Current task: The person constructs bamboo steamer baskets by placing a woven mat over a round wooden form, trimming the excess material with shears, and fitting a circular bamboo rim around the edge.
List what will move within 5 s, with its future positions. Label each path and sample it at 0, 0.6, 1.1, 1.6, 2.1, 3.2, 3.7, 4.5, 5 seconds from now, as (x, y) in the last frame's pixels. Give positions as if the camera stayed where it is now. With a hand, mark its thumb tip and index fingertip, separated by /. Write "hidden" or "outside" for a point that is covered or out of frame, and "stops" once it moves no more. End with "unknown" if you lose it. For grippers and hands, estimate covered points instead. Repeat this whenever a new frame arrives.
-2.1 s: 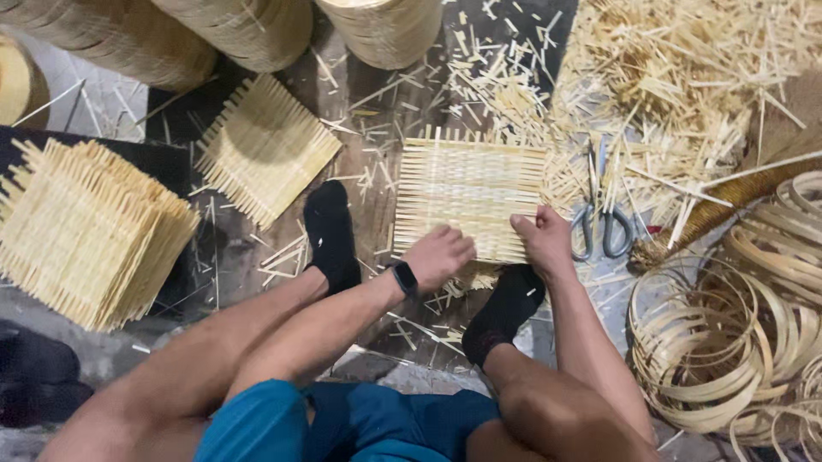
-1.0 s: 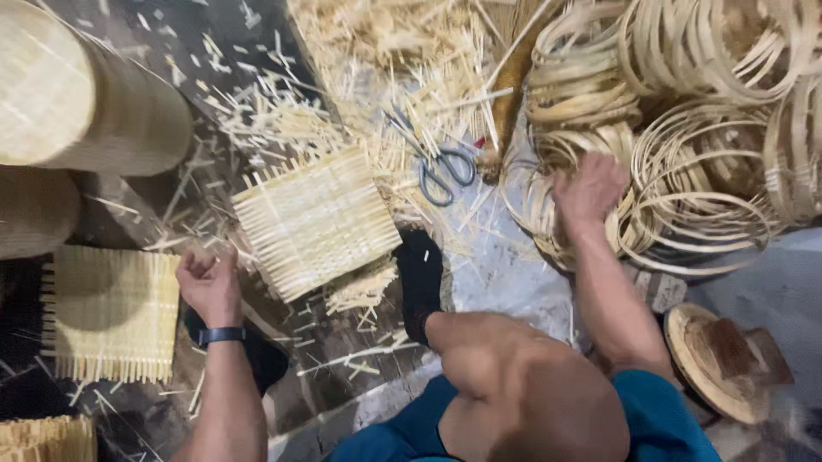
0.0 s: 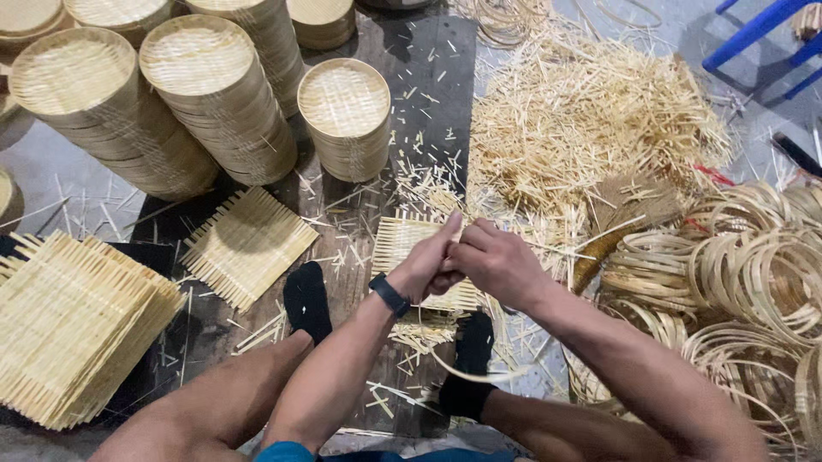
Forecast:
woven bamboo mat: (417, 257) (417, 257) (417, 257) (417, 257) (420, 260) (419, 258) (428, 245) (423, 264) (432, 222)
bamboo rim hoop: (485, 302) (438, 212) (443, 237) (428, 227) (419, 264) (420, 265) (425, 261) (422, 264) (431, 222)
left hand: (446, 212)/(449, 253) (373, 187)/(389, 199) (390, 200)/(388, 218) (379, 220)/(382, 216) (380, 260)/(375, 254) (380, 262)/(374, 258) (430, 226)/(430, 219) (424, 224)/(413, 232) (430, 230)/(419, 210)
right hand: (452, 254)/(463, 258) (512, 203)/(488, 208) (504, 207)/(483, 222) (471, 240)/(470, 235) (457, 260)/(461, 253) (459, 255)/(461, 252) (399, 304)/(405, 269) (436, 226)/(432, 231) (583, 250)/(583, 243)

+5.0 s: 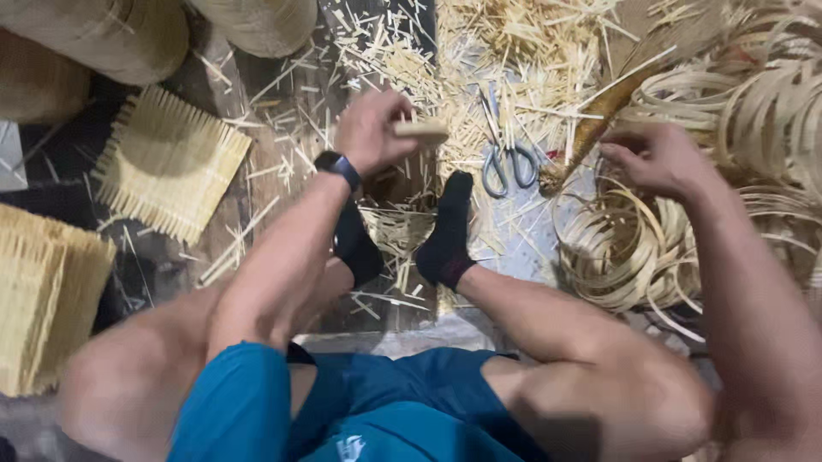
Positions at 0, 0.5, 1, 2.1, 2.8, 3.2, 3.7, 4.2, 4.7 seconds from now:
dark round wooden form: (398, 173) (395, 183) (403, 177) (404, 184) (407, 183) (407, 187) (404, 193) stops
metal shears: (502, 148) (513, 173) (527, 173) (471, 186) (475, 183) (471, 185) (461, 174) (457, 177) (452, 182)
left hand: (412, 142)/(397, 116) (427, 196)/(386, 156) (426, 209)/(423, 157) (430, 212)/(418, 161) (431, 216)/(411, 158) (430, 212)/(411, 157) (411, 227)/(427, 174) (430, 217)/(402, 165) (412, 235)/(422, 174)
right hand: (606, 155)/(606, 144) (509, 213)/(532, 191) (507, 199)/(510, 195) (475, 202)/(492, 187) (479, 196)/(497, 188) (483, 199)/(495, 190) (472, 195)/(492, 179) (466, 197)/(483, 174) (464, 200)/(476, 181)

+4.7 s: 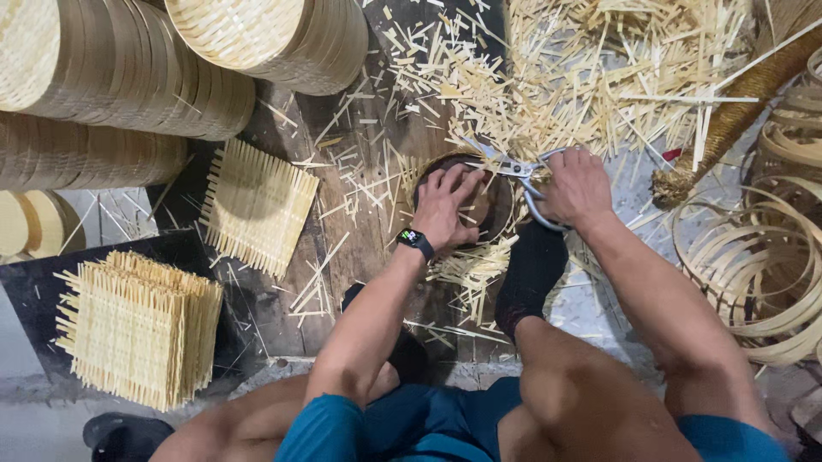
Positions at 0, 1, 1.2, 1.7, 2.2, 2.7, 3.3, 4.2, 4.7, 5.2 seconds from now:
metal shears: (524, 171) (529, 181) (540, 183) (538, 180) (522, 175) (517, 176) (608, 134) (613, 136) (605, 139) (634, 145)
left hand: (474, 240)/(483, 170) (496, 202)/(449, 162) (493, 209)/(450, 165) (475, 234)/(477, 176) (478, 230)/(475, 173) (458, 250)/(489, 200) (462, 155)/(449, 139) (413, 196)/(409, 194) (409, 199)/(407, 198) (409, 203)/(423, 199)
right hand: (540, 191)/(557, 166) (542, 199)/(564, 186) (553, 197)/(568, 189) (545, 196)/(575, 182) (530, 194)/(557, 164) (533, 193)/(553, 178) (592, 168)/(615, 150) (594, 164)/(593, 165) (625, 158)/(625, 158) (514, 217)/(510, 217)

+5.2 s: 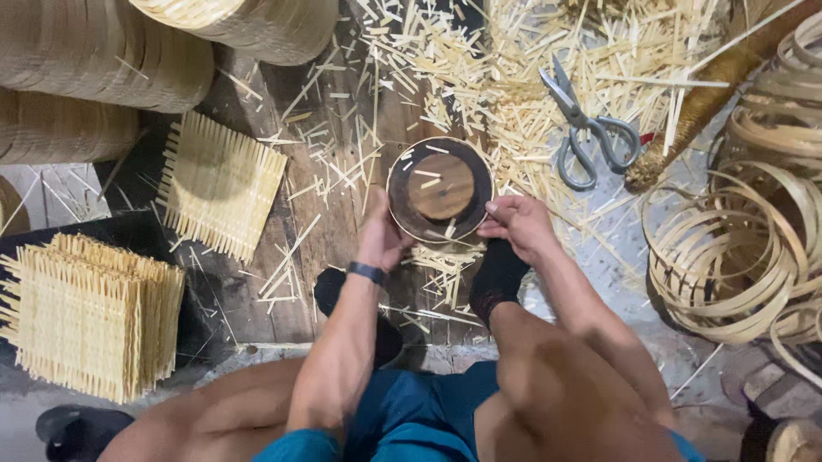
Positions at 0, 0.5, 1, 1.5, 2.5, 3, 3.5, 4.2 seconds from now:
woven bamboo mat: hidden hidden hidden hidden (417, 159) (442, 177) (471, 126) outside
bamboo rim hoop: (441, 190) (436, 186) (437, 182) (447, 169) (417, 159) (442, 177) (471, 126) outside
dark round wooden form: (441, 189) (430, 190) (429, 190) (437, 200) (480, 190) (467, 207) stops
left hand: (383, 194)/(398, 190) (413, 211)/(423, 209) (415, 202)/(421, 199) (419, 191)/(410, 168) (356, 110)/(351, 108) (505, 210)/(489, 173) (437, 183)/(460, 165) outside
right hand: (488, 207)/(484, 207) (480, 203)/(488, 212) (478, 203)/(478, 209) (488, 184)/(499, 163) (528, 165)/(502, 166) (529, 205)/(532, 193) stops

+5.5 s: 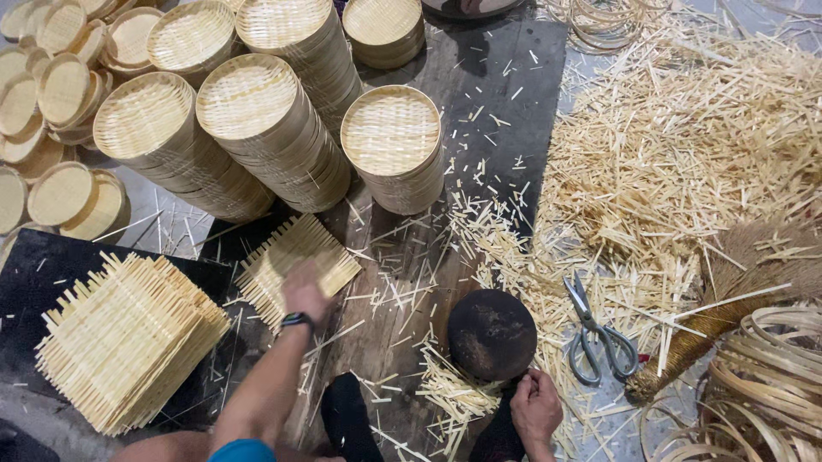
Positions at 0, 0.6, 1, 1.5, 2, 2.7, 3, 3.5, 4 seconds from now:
woven bamboo mat: (298, 269) (289, 240) (422, 277) (497, 342) (467, 322) (461, 322) (460, 335) (453, 371) (453, 371)
left hand: (329, 294)/(313, 254) (268, 268)/(266, 267) (388, 305)/(401, 299) (451, 331)/(439, 312) (430, 314)/(418, 311) (461, 367)/(452, 375) (453, 367)/(450, 367) (471, 372)/(473, 373) (487, 391)/(486, 393)
right hand: (527, 377)/(531, 373) (526, 376)/(530, 371) (531, 361)/(529, 361) (526, 358)/(533, 350) (506, 344)/(509, 337) (506, 339)/(515, 334) (516, 345)/(532, 338) outside outside

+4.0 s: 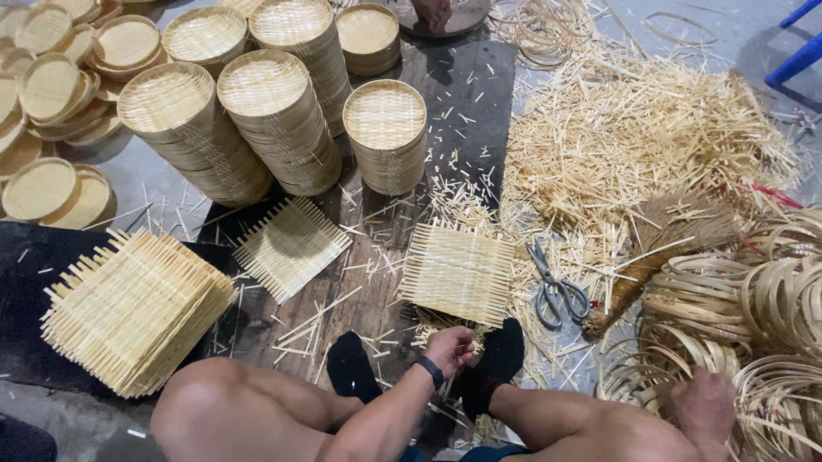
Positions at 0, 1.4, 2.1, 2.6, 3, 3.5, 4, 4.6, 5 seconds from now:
bamboo rim hoop: hidden (523, 310) (518, 312) (500, 343) (476, 267) (479, 281) (481, 273) (478, 267) (477, 263)
left hand: (468, 332)/(467, 334) (471, 245)/(482, 254) (479, 260)/(489, 265) (474, 234)/(468, 281) (444, 228)/(450, 236) (444, 224)/(436, 244) (438, 221)/(440, 240) (429, 217)/(427, 238) (428, 219)/(428, 238)
right hand: (679, 386)/(693, 379) (545, 257)/(537, 242) (520, 254)/(521, 246) (476, 283)/(477, 277) (525, 245)/(516, 246) (541, 232)/(519, 252) (542, 233)/(515, 245) (548, 232)/(532, 249) (542, 235)/(517, 243)

